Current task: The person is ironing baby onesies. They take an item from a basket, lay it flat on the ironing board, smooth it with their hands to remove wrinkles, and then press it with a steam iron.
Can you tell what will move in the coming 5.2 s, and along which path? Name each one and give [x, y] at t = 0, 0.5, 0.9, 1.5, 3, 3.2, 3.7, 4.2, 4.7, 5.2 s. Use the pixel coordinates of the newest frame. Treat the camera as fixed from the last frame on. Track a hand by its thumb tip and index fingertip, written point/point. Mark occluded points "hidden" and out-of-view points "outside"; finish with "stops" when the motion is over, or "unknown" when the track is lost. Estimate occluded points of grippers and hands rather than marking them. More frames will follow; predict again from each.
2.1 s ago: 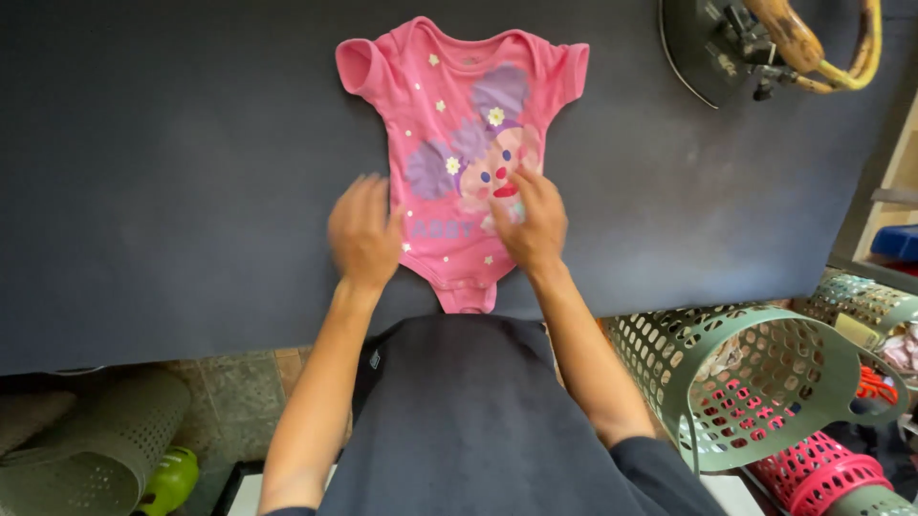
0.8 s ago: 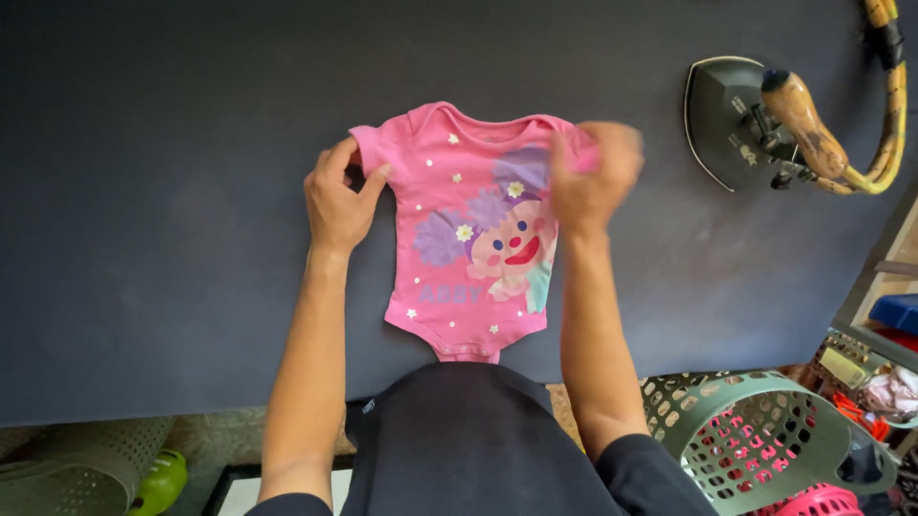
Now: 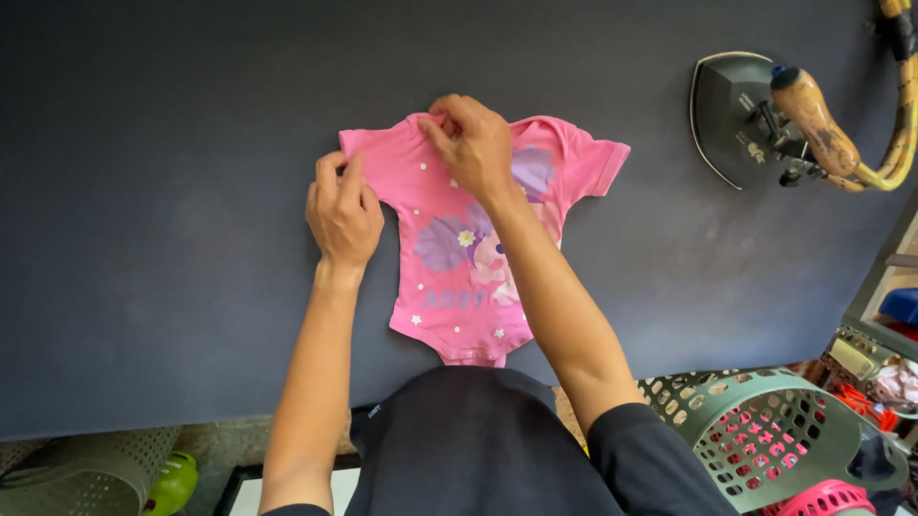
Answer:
pink baby onesie: [475, 231] [472, 229] [470, 230] [470, 228] [478, 231] [478, 231] [483, 245] [488, 254] stops
left hand: [345, 185]/[362, 156] [347, 171]/[342, 150] [367, 152]/[306, 114] [363, 167]/[322, 145] [505, 242]/[480, 192] [406, 307]/[378, 298] [407, 336]/[395, 346] [425, 347]/[399, 349] [481, 340]/[459, 305] [461, 311]/[424, 262]
right hand: [426, 120]/[434, 121] [421, 120]/[427, 123] [406, 134]/[407, 110] [427, 143]/[435, 118] [589, 204]/[620, 200] [523, 309]/[549, 316] [539, 334]/[572, 321] [480, 392]/[506, 305] [489, 306]/[526, 275] [492, 288]/[550, 254]

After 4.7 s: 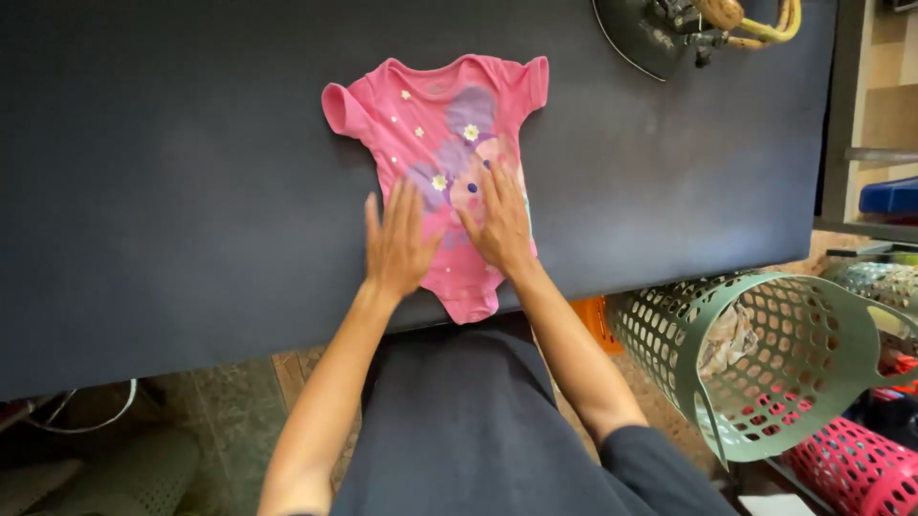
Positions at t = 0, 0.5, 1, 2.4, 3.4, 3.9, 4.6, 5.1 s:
pink baby onesie: [450, 178] [451, 176] [446, 186] [448, 178] [452, 186] [447, 185] [443, 164] [435, 159]
left hand: [446, 229]/[420, 193] [427, 212]/[387, 167] [377, 226]/[368, 235] [408, 258]/[383, 232] [374, 161]/[369, 164] [363, 145]/[357, 150] [413, 185]/[396, 147] [378, 206]/[348, 190]
right hand: [454, 207]/[480, 166] [457, 197]/[502, 152] [431, 228]/[480, 162] [497, 259]/[552, 220] [523, 252]/[532, 258] [379, 265]/[372, 217] [447, 207]/[471, 153] outside

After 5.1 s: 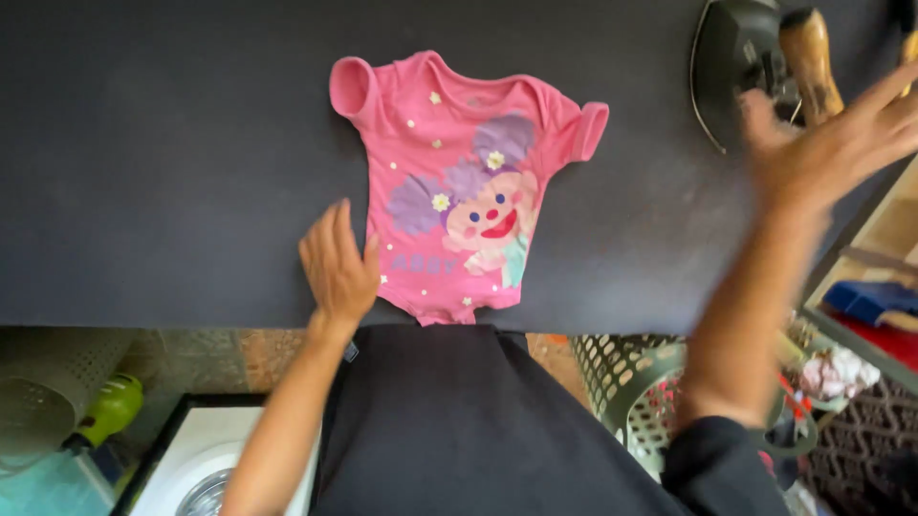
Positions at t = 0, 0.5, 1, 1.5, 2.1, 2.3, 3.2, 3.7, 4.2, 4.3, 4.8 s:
steam iron with wooden handle: [749, 75] [787, 48] [479, 164] [461, 184] [453, 211] [486, 124] [486, 223] [538, 245] [537, 267] [545, 272] [510, 219]
left hand: [375, 233]/[344, 202] [372, 279]/[363, 283] [369, 274]/[366, 284] [366, 282]/[364, 288] [305, 319]/[313, 305] [414, 328]/[374, 289] [355, 330]/[344, 301] [384, 335]/[372, 309] [406, 317]/[394, 290] [404, 317]/[392, 291] [470, 189]/[500, 170]
right hand: [747, 92]/[917, 67] [797, 69]/[833, 56] [439, 212]/[432, 186] [428, 238]/[435, 223] [428, 267]/[441, 254] [462, 155]/[469, 148] [467, 287]/[471, 273] [518, 317]/[520, 311] [534, 336]/[529, 327] [544, 342]/[542, 333] [519, 259]/[521, 255]

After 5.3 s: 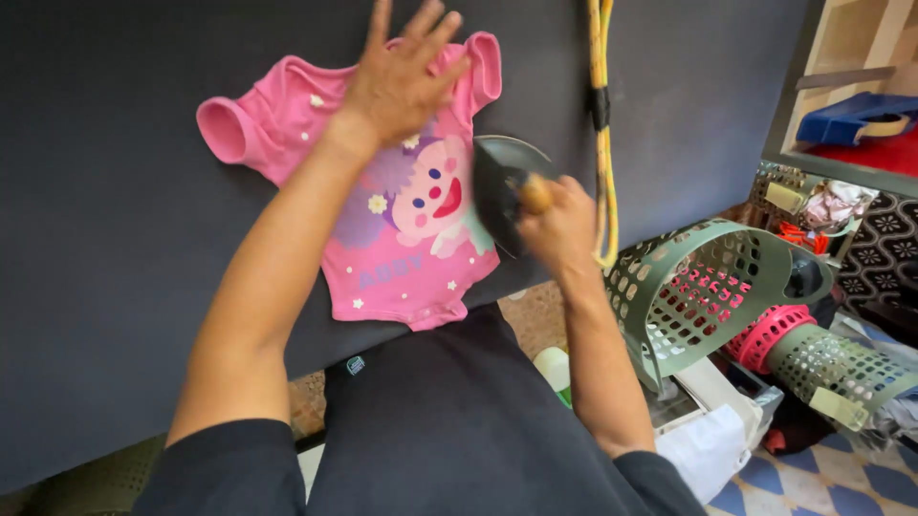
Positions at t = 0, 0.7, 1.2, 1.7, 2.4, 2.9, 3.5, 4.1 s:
pink baby onesie: [387, 196] [387, 196] [387, 196] [387, 196] [387, 196] [387, 196] [396, 195] [391, 170]
steam iron with wooden handle: [516, 193] [565, 186] [469, 255] [521, 242] [467, 210] [537, 193] [632, 115] [632, 115]
left hand: [454, 94]/[468, 59] [426, 100]/[452, 67] [381, 289]/[341, 240] [377, 297]/[338, 241] [375, 300]/[348, 266] [360, 299]/[344, 270] [457, 120]/[462, 66] [472, 83]/[459, 37]
right hand: [530, 208]/[536, 213] [594, 202]/[609, 208] [483, 304]/[484, 295] [540, 297]/[540, 281] [489, 258]/[487, 243] [557, 228]/[561, 189] [470, 68]/[493, 46] [492, 76]/[518, 68]

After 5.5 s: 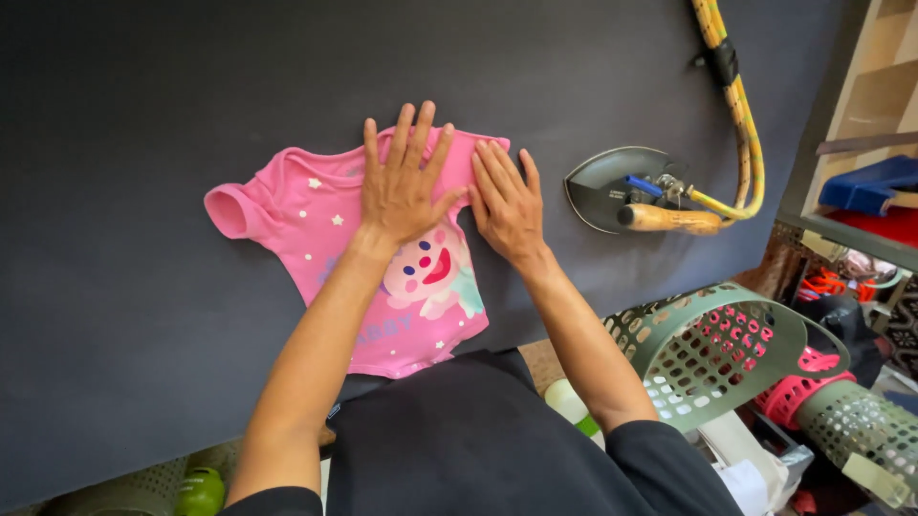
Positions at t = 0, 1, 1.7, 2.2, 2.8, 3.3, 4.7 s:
steam iron with wooden handle: [625, 191] [604, 190] [507, 164] [523, 176] [515, 170] [577, 146] [583, 146]
left hand: [469, 180]/[453, 124] [333, 143]/[316, 112] [261, 125]/[279, 103] [262, 124]/[277, 103] [262, 133]/[269, 111] [405, 250]/[384, 236] [429, 254]/[413, 246]
right hand: [468, 185]/[470, 155] [639, 209]/[643, 185] [523, 174]/[529, 169] [534, 203]/[523, 189] [526, 196]/[530, 191] [603, 154]/[603, 146] [601, 194]/[590, 182]

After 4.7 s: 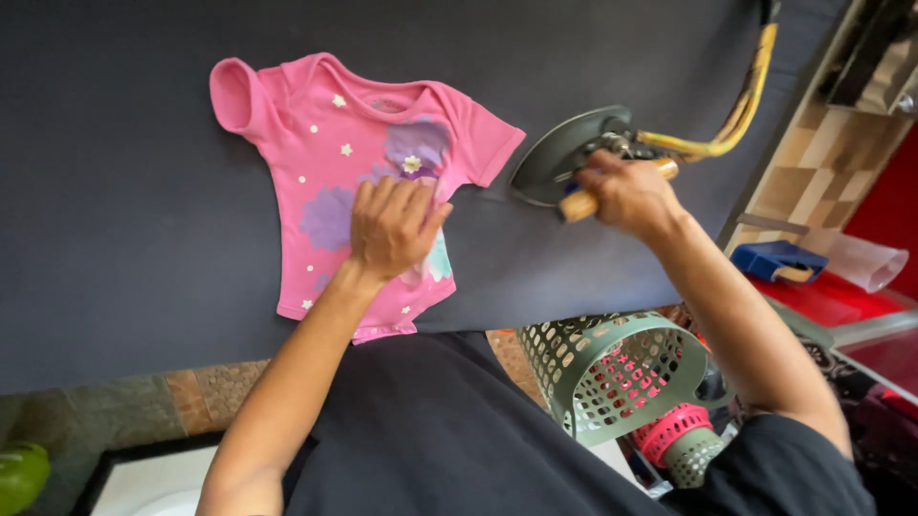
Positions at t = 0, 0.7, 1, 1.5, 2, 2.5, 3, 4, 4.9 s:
pink baby onesie: [366, 202] [371, 220] [371, 220] [371, 198] [373, 214] [375, 219] [368, 215] [370, 212] [357, 208]
steam iron with wooden handle: [577, 158] [614, 148] stops
left hand: [448, 201]/[430, 192] [450, 169]/[451, 139] [325, 144]/[315, 101] [302, 301]/[286, 310] [234, 143]/[185, 101] [211, 120]/[223, 122] [283, 149]/[270, 139] [229, 117]/[233, 118] [269, 148]/[251, 105]
right hand: [592, 198]/[585, 185] [564, 179]/[569, 147] [462, 189]/[501, 137] [440, 287]/[454, 288] [409, 238]/[424, 227] [263, 170]/[265, 163] [322, 102]/[346, 73] [279, 170]/[277, 139] [285, 123]/[275, 94]

